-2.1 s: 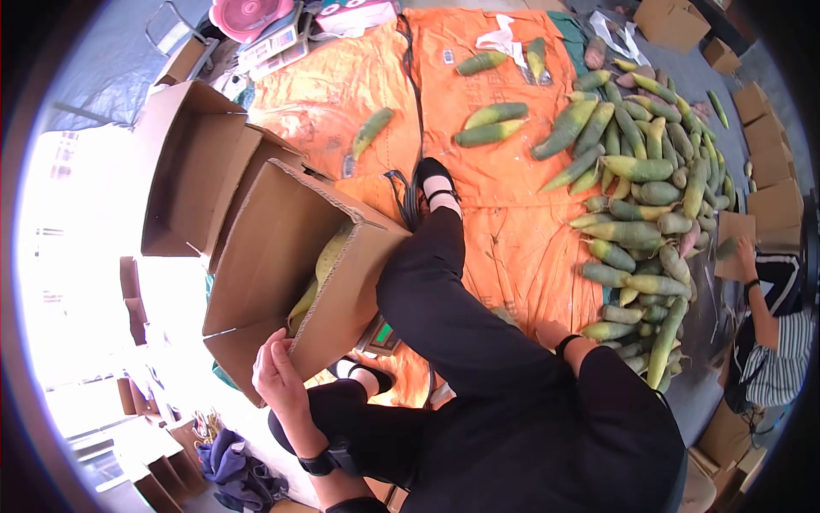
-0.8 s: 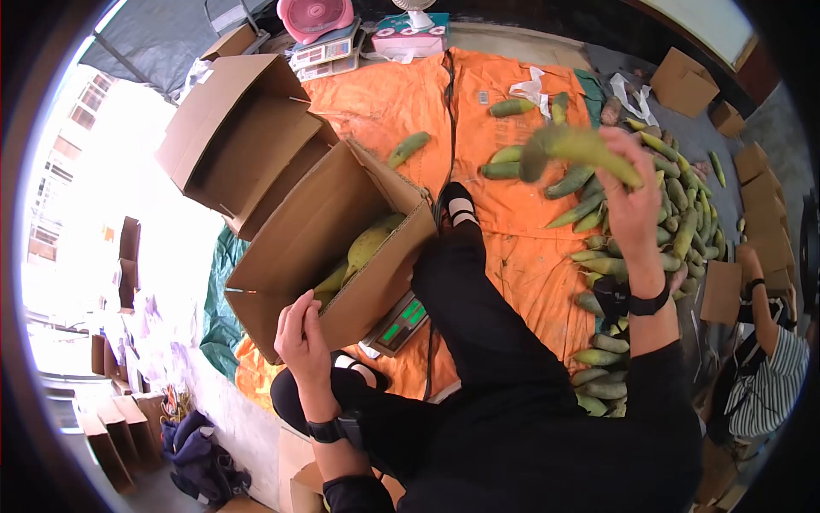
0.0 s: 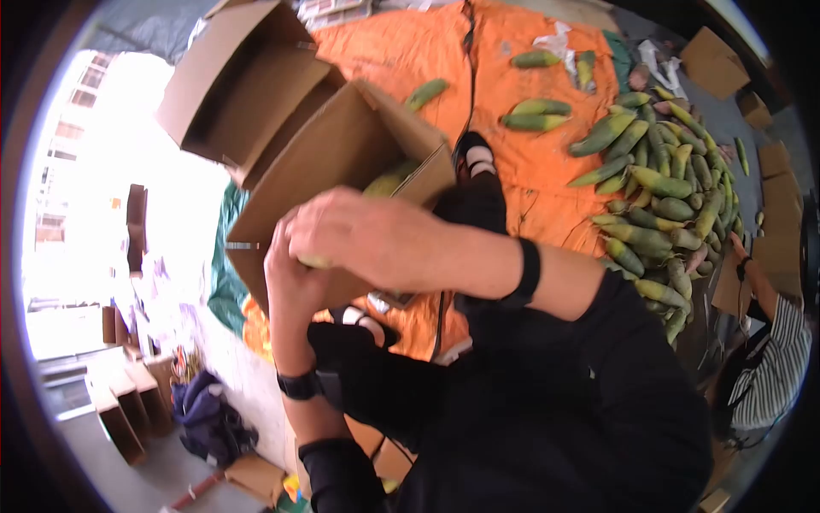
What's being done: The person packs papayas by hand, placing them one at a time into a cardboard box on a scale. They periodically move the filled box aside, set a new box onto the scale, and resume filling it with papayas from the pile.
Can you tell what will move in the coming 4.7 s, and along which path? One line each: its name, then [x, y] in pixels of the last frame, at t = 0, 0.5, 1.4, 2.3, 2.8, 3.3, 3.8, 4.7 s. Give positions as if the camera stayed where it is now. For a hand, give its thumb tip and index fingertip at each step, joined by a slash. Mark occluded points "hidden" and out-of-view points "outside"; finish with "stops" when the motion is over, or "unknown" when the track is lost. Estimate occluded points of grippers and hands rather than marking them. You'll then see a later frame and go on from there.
long curved green papaya: [315, 254] [333, 199] [337, 209] stops
green papaya: hidden hidden hidden hidden [602, 245] [592, 239] [579, 244] hidden
left hand: [327, 245]/[314, 213] [291, 212]/[283, 196] [266, 244]/[264, 232] [267, 243]/[266, 232] [266, 236]/[266, 227] [270, 236]/[270, 226] [267, 240]/[265, 230] [227, 275]/[222, 267]
right hand: [329, 261]/[308, 251] [515, 171]/[511, 156] [551, 280]/[550, 274] [550, 278]/[550, 275] [534, 263]/[529, 257] [592, 269]/[609, 254] [575, 265]/[581, 271] [585, 259]/[579, 256]

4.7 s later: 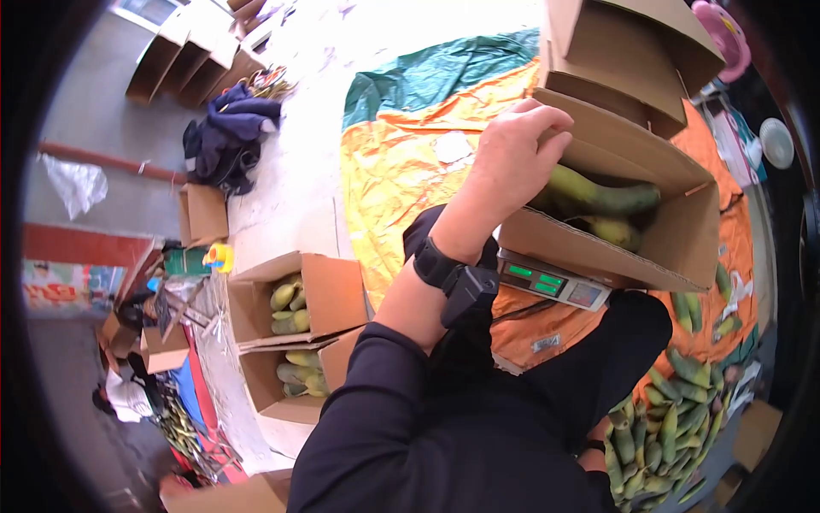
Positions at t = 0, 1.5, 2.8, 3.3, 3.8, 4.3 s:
open cardboard box: hidden [203, 284] [215, 255] [217, 250] [199, 151] [388, 101]
left hand: [562, 136]/[564, 123] [320, 326]/[314, 329] [223, 299]/[218, 298] [223, 291]/[219, 295] [195, 217]/[198, 215] [354, 139]/[360, 135]
right hand: [597, 409]/[596, 402] [706, 238]/[722, 214] [699, 260]/[723, 234] [699, 256]/[719, 234] stops

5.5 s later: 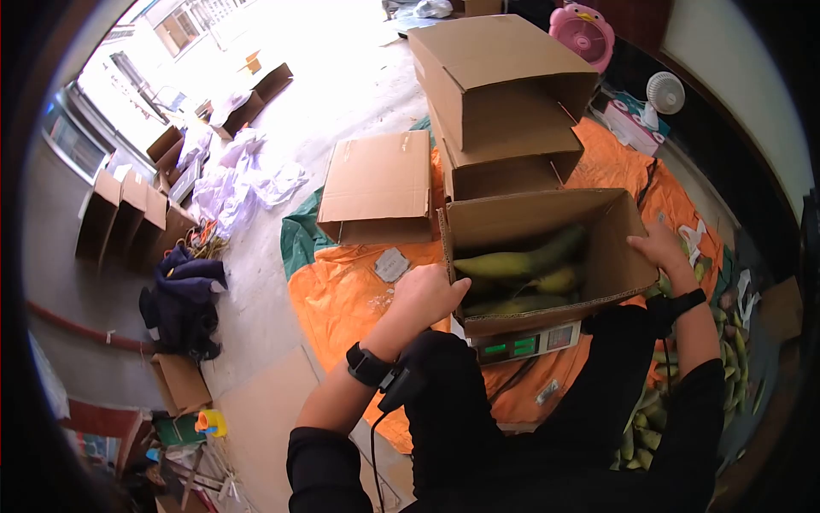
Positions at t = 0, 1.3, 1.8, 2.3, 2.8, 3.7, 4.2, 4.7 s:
long curved green papaya: [523, 263] [270, 443] [286, 486] hidden hidden hidden hidden hidden
open cardboard box: [545, 259] [278, 439] [327, 468] [327, 468] hidden hidden hidden hidden
open cardboard box: [377, 186] [377, 186] [377, 186] [377, 186] [377, 186] [354, 205] [269, 254] [363, 91]
left hand: [465, 281]/[442, 294] [240, 486]/[233, 486] [262, 497]/[255, 496] [242, 408]/[229, 395] [369, 229]/[370, 238] [332, 215]/[339, 213] [257, 340]/[252, 332] [305, 425]/[262, 386]
right hand: [631, 239]/[641, 241] [320, 413]/[321, 406] [314, 442]/[322, 437] [493, 281]/[494, 280] [529, 297]/[526, 289] [540, 311]/[537, 297] [544, 321]/[543, 307] [546, 326]/[548, 312]

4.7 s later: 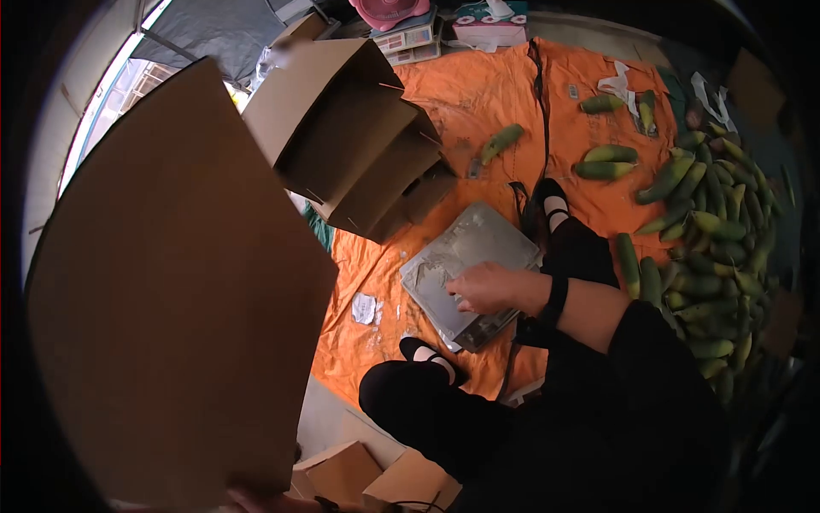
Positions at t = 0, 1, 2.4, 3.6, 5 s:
open cardboard box: [173, 308] [437, 236] [454, 227] stops
green papaya: [651, 282] [651, 282] [648, 225] [408, 297] [486, 259]
left hand: [227, 481]/[220, 471] [438, 308]/[434, 304] [415, 288]/[416, 271] [388, 277]/[392, 295] [413, 287]/[411, 277]
right hand: [461, 313]/[459, 296] [540, 269]/[516, 250] [640, 240]/[645, 232] [484, 295]/[460, 289] [642, 308]/[658, 285]

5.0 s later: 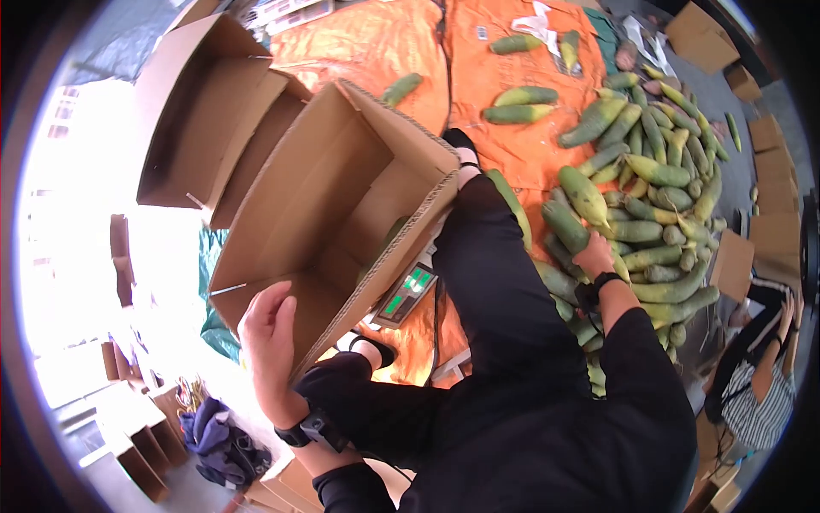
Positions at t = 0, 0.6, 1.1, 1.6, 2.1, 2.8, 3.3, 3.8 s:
large tapered green papaya: [566, 227] [600, 128] [388, 98] [289, 254] [319, 260] [353, 217] stops
slender green papaya: [510, 205] [510, 205] [510, 205] [510, 205] [510, 205] [510, 205] [502, 185] [498, 182]
left hand: [288, 302]/[285, 289] [272, 308]/[270, 295] [304, 363]/[245, 291] [275, 403]/[223, 354] [292, 244]/[290, 245] [293, 269]/[292, 239] [325, 316]/[320, 278] [301, 310]/[297, 281]
right hand: [575, 263]/[591, 236] [602, 171]/[612, 137] [318, 214]/[315, 121] [263, 243]/[252, 251] [436, 263]/[412, 259] [540, 229]/[541, 224] [508, 232]/[525, 212] [510, 212]/[511, 219]

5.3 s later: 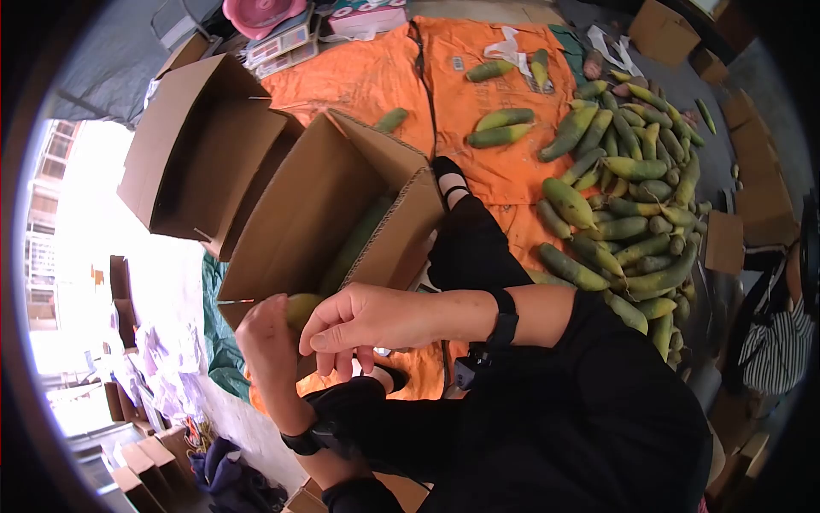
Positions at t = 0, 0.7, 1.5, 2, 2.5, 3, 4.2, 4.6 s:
slender green papaya: [302, 312] hidden hidden [358, 271] stops
plump yellow-green papaya: [568, 203] [568, 203] [565, 208] [550, 189] [406, 76] [370, 212] [382, 217] [382, 217]
left hand: [278, 298]/[279, 294] [290, 290]/[295, 282] [311, 289]/[307, 278] [281, 307]/[276, 295] [282, 326]/[277, 315] [285, 334]/[280, 323] [301, 308]/[299, 296] [301, 305]/[297, 293]
right hand: [314, 342]/[312, 354] [536, 178]/[532, 179] [583, 237]/[589, 235] [568, 161]/[571, 156] outside [348, 192]/[341, 183] [553, 269]/[563, 249] [551, 271]/[559, 246]

